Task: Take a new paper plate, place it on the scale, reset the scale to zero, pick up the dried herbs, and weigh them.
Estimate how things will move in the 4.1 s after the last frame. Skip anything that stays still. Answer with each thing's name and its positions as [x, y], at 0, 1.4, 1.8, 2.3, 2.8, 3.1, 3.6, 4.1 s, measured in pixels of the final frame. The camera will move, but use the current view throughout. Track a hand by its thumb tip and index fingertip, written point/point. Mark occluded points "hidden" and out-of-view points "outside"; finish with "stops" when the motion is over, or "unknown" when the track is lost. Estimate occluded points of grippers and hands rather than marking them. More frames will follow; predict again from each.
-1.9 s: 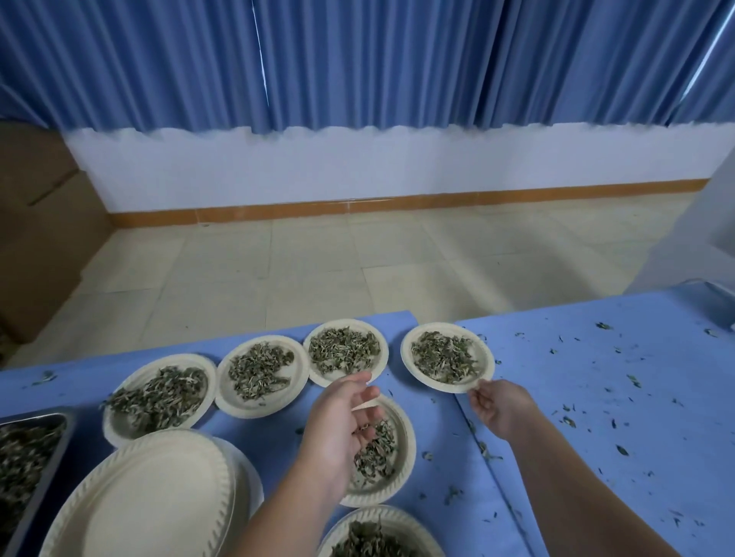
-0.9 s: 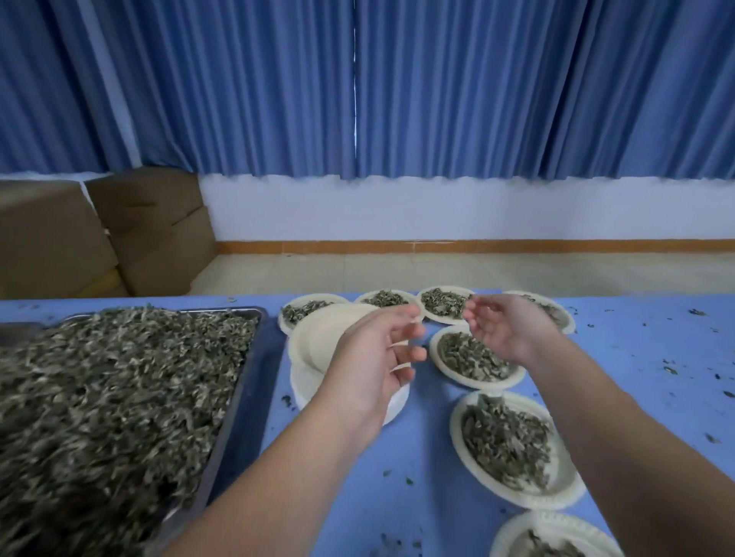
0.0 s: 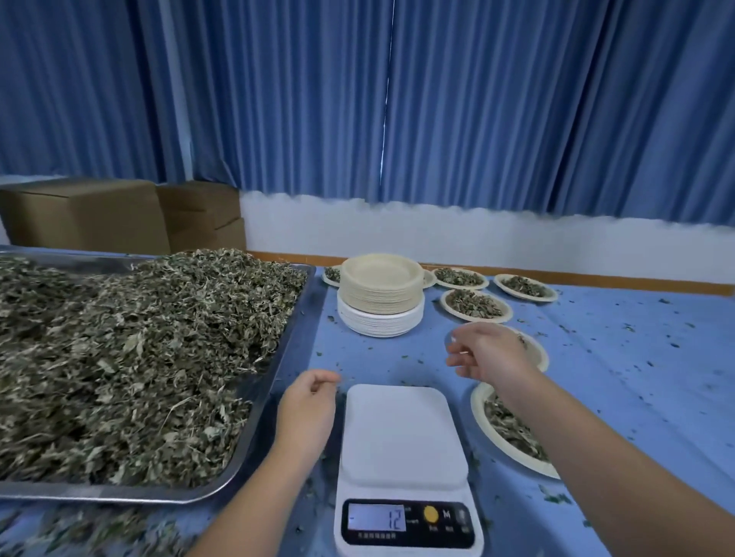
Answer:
beige paper plate: [381, 272] [372, 254] [396, 341] [396, 423] [398, 434] [403, 430] stops
left hand: [330, 379]/[342, 376] [338, 380]/[348, 374] [312, 372]/[327, 360] [299, 371]/[313, 357] [255, 383]/[232, 383] [254, 413]/[210, 452] [263, 427]/[224, 447] [250, 422]/[221, 391]
right hand: [455, 335]/[451, 335] [373, 266]/[375, 275] [416, 381]/[409, 386] [420, 467]/[412, 469] [441, 453]/[427, 459] [449, 426]/[446, 446] [459, 414]/[452, 441] [460, 413]/[454, 441]

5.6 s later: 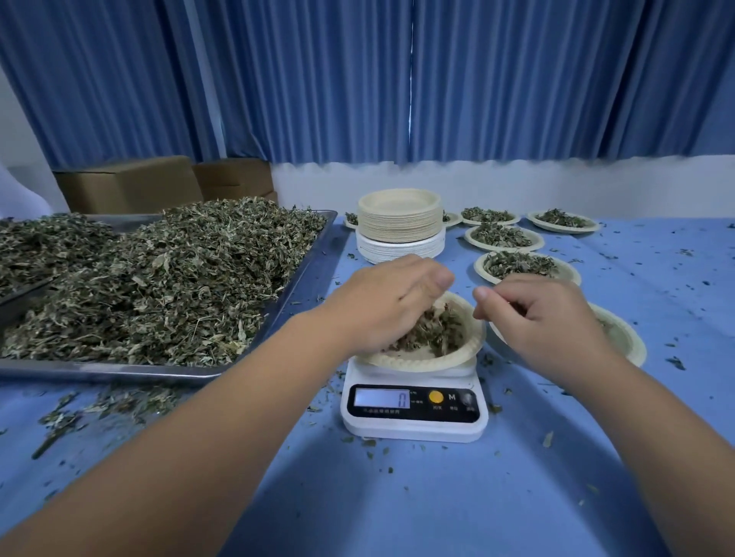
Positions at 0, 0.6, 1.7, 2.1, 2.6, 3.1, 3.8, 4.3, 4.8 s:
handful of dried herbs: [427, 330] [411, 328] [411, 328] [411, 328] [411, 328] hidden hidden hidden hidden
pinch of dried herbs: hidden hidden [243, 314] [222, 294] [348, 239] [415, 309] hidden hidden hidden
pinch of dried herbs: hidden hidden hidden hidden hidden hidden hidden [246, 324] [216, 290]
left hand: [449, 271]/[450, 282] [279, 306]/[257, 311] [234, 302]/[252, 299] [229, 271]/[233, 294] [350, 212]/[356, 231] [382, 266]/[376, 259] [285, 334]/[247, 356] [268, 315]/[239, 337] [245, 265]/[231, 307]

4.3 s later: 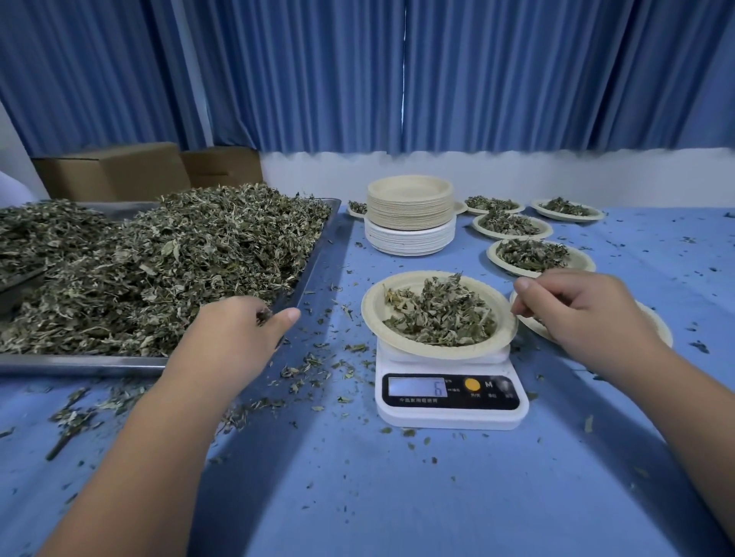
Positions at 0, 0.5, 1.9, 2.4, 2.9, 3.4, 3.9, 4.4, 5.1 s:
pinch of dried herbs: [264, 314] [236, 278] [438, 291] hidden hidden hidden hidden hidden hidden
pinch of dried herbs: hidden hidden hidden hidden hidden [448, 273] [312, 240] hidden hidden
left hand: [291, 303]/[259, 328] [268, 251]/[254, 295] [310, 274]/[280, 281] [328, 279]/[309, 270] [466, 277]/[469, 250] [455, 273]/[472, 272] [319, 232]/[326, 224] [326, 269]/[331, 264] [439, 322]/[449, 297]
right hand: [517, 280]/[515, 315] [521, 274]/[519, 310] [512, 284]/[508, 302] [508, 286]/[504, 298] [510, 285]/[505, 302] [516, 282]/[513, 303] stops

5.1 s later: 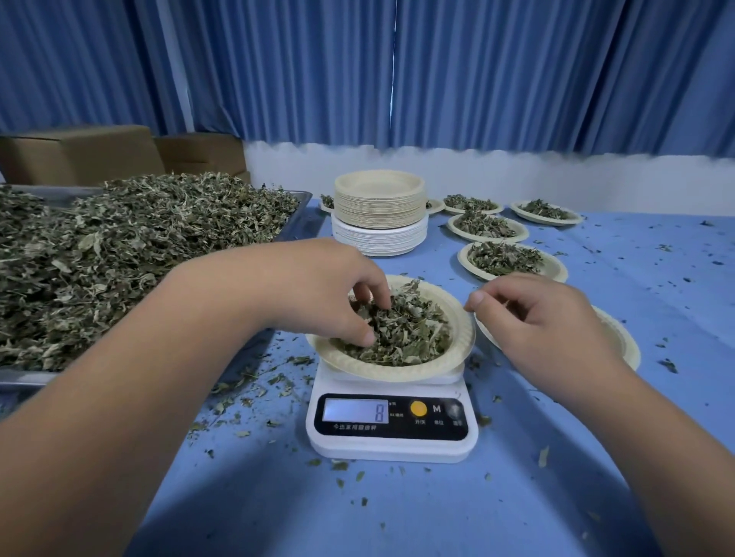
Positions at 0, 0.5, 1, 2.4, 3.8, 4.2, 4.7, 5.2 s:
pinch of dried herbs: hidden [380, 317] [371, 296] hidden hidden hidden hidden hidden
clump of dried herbs: hidden hidden hidden hidden hidden hidden [417, 302] [405, 285]
left hand: [385, 337]/[399, 308] [386, 322]/[399, 317] [372, 287]/[384, 290] [292, 298]/[301, 291] [292, 292]/[304, 289] [397, 265]/[408, 260] [426, 314]/[441, 295] [426, 276]/[431, 270]
right hand: [472, 294]/[467, 316] [473, 295]/[468, 318] [473, 295]/[468, 318] [485, 301]/[468, 297] [504, 311]/[472, 311] stops

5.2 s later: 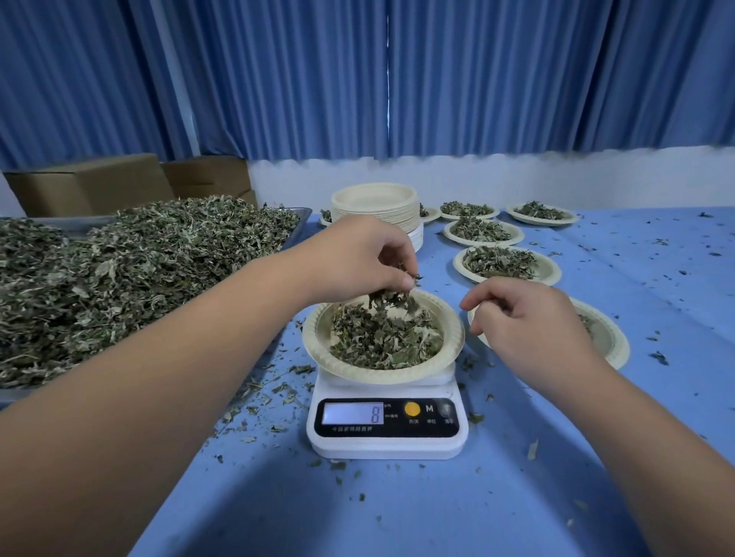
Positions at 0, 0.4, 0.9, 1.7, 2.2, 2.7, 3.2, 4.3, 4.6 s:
clump of dried herbs: [395, 293] [380, 276] [320, 253] hidden hidden hidden hidden hidden hidden
pinch of dried herbs: hidden hidden hidden hidden hidden hidden hidden [192, 323] [167, 316]
left hand: [414, 284]/[418, 278] [377, 269]/[388, 266] [316, 252]/[321, 241] [258, 276]/[273, 275] [313, 294]/[309, 323] [211, 321]/[222, 313] [211, 329]/[215, 322] [179, 308]/[206, 312] [172, 295]/[183, 291]
right hand: [488, 308]/[461, 314] [488, 309]/[461, 315] [488, 310]/[459, 316] [486, 314]/[457, 320] [461, 309]/[463, 340] [466, 311]/[456, 322] [468, 309]/[458, 319] [471, 308]/[462, 327] [470, 308]/[463, 326]

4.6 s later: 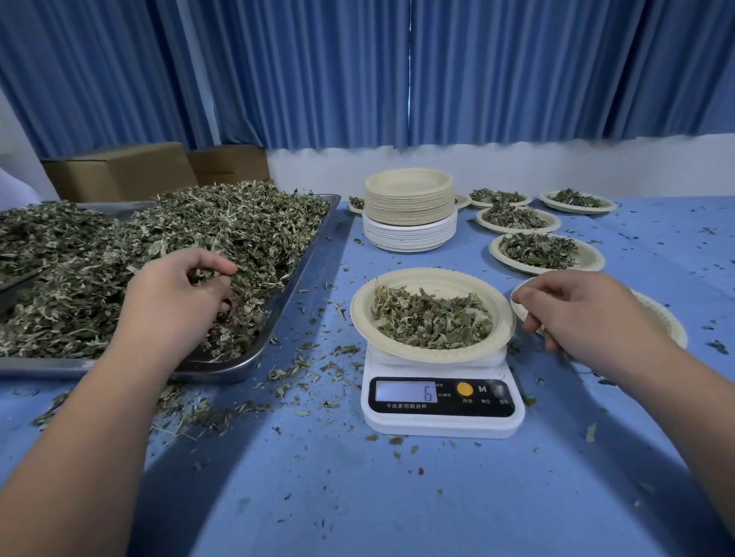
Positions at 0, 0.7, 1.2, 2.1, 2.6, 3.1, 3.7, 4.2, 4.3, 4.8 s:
pinch of dried herbs: [222, 294] [414, 241] hidden hidden hidden hidden hidden hidden hidden hidden
clump of dried herbs: hidden hidden hidden [255, 315] [252, 293] [249, 288] [253, 263] [396, 243] [413, 262] [325, 246]
left hand: [225, 274]/[237, 269] [415, 246]/[440, 239] [316, 266]/[331, 260] [239, 319]/[271, 309] [236, 286]/[264, 285] [230, 286]/[260, 277] [243, 260]/[267, 248] [391, 234]/[410, 225] [405, 246]/[432, 239] [314, 249]/[348, 240]
right hand: [520, 291]/[514, 309] [522, 292]/[512, 311] [522, 288]/[511, 306] [529, 281]/[512, 287] [532, 285]/[521, 301] [532, 284]/[521, 302] [529, 283]/[512, 287] [530, 285]/[522, 307] stops

